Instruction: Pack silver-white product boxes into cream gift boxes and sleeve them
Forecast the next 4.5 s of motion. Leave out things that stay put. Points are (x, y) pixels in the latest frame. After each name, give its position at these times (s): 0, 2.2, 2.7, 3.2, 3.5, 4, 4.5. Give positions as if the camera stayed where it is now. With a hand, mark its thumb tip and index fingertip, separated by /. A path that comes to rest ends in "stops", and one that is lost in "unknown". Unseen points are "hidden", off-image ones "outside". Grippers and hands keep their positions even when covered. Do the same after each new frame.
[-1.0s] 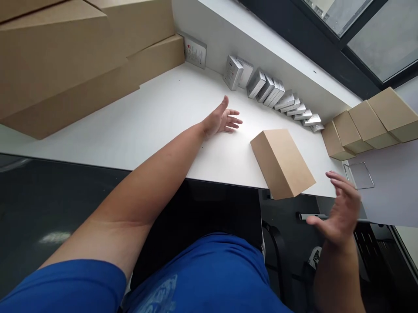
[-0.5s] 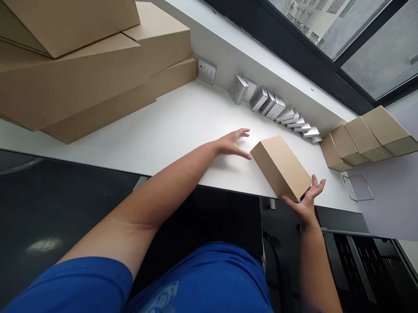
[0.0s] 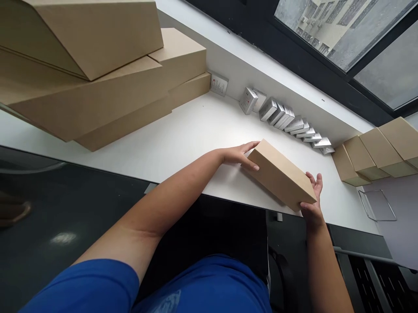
cream gift box with hinged lid: (280, 176) hidden hidden (258, 185) (248, 182) (249, 169) (261, 177)
right hand: (300, 202)/(317, 172) (270, 184)/(291, 164) (271, 198)/(277, 167) unknown

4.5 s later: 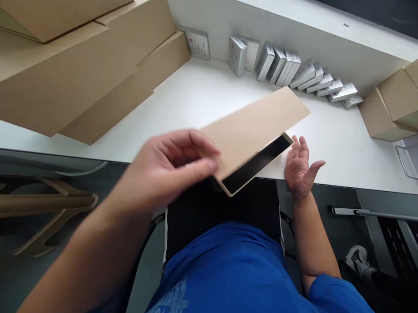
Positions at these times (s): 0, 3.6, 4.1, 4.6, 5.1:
cream gift box with hinged lid: hidden hidden hidden (320, 115) (224, 124)
left hand: (220, 162)/(213, 155) (217, 146)/(203, 130) (220, 147)/(204, 130) (218, 148)/(205, 130) (199, 135)/(184, 134)

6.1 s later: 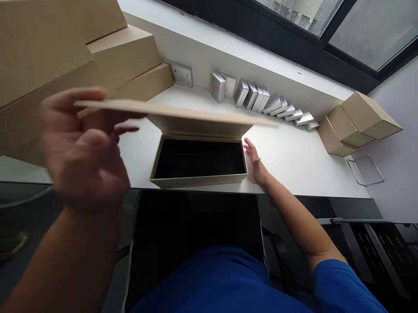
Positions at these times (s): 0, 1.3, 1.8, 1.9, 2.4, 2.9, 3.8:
cream gift box with hinged lid: (200, 156) (204, 178) (206, 181) (206, 181) (205, 181) (208, 183) (210, 182)
silver-white product box: (217, 87) (218, 87) (208, 87) (212, 87) (213, 89) (213, 89) (194, 91)
silver-white product box: (229, 86) (229, 86) (229, 86) (229, 86) (230, 85) (209, 81) (184, 70)
left hand: (114, 135)/(114, 97) (176, 108)/(175, 105) (177, 109)/(175, 106) stops
right hand: (256, 158)/(243, 138) (216, 91)/(222, 95) (212, 95)/(214, 95) (212, 92)/(217, 95) (226, 85)/(238, 86) (207, 90)/(214, 94) (193, 98)/(195, 96)

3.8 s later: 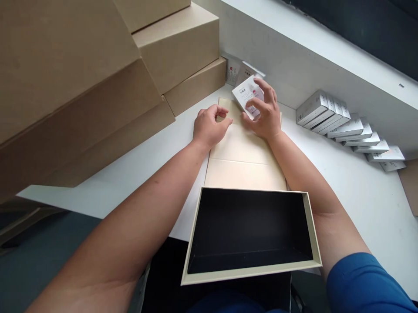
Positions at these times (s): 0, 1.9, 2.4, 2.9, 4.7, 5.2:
cream gift box with hinged lid: (251, 231) (251, 229) (251, 229) (251, 229) (251, 220) (256, 225)
silver-white product box: (249, 96) (257, 89) (257, 87) (270, 74) (274, 215) (278, 231)
silver-white product box: (249, 73) (249, 73) (243, 72) (259, 50) (269, 208) hidden
left hand: (228, 121)/(227, 115) (244, 114)/(233, 106) (243, 114)/(231, 108) (240, 115)/(230, 107) (247, 118)/(238, 114) unknown
right hand: (248, 107)/(251, 104) (232, 110)/(248, 76) (241, 84)/(255, 80) (248, 78)/(255, 67) (263, 247)/(275, 230) (293, 290)/(263, 225)

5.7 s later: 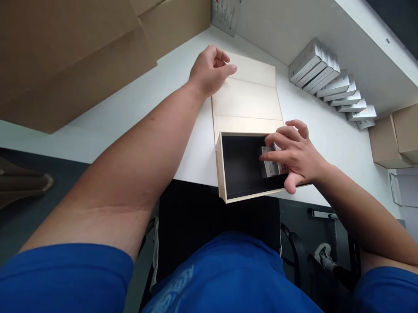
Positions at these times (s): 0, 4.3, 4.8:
silver-white product box: (275, 162) (283, 165) (283, 165)
pair of silver-white product boxes: (308, 63) (262, 127) (255, 153)
right hand: (285, 200)/(262, 161) (254, 97)/(268, 110) (276, 145)/(237, 115)

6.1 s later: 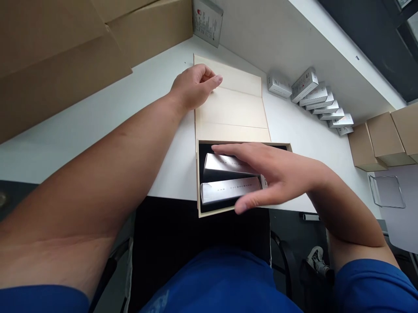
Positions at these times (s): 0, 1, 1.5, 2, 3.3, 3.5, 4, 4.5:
cream gift box with hinged lid: (243, 177) (244, 175) (242, 180) (236, 175) (231, 181) stops
silver-white product box: (269, 174) (269, 174) (269, 174) (269, 174) (261, 189) (265, 185) (261, 185) (261, 185)
pair of silver-white product boxes: (230, 178) (226, 183) (228, 189) stops
left hand: (223, 79)/(215, 86) (222, 85)/(216, 85) (211, 91)/(197, 65) (214, 85)/(198, 59) (220, 82)/(203, 67) (219, 80)/(202, 67) (218, 82)/(203, 65) (220, 85)/(204, 66)
right hand: (235, 215)/(202, 158) (226, 170)/(209, 162) (280, 118)/(273, 118) (266, 100)/(266, 99) (266, 171)/(247, 150) (281, 186)/(244, 153) (282, 197)/(240, 145) (284, 188)/(239, 147)

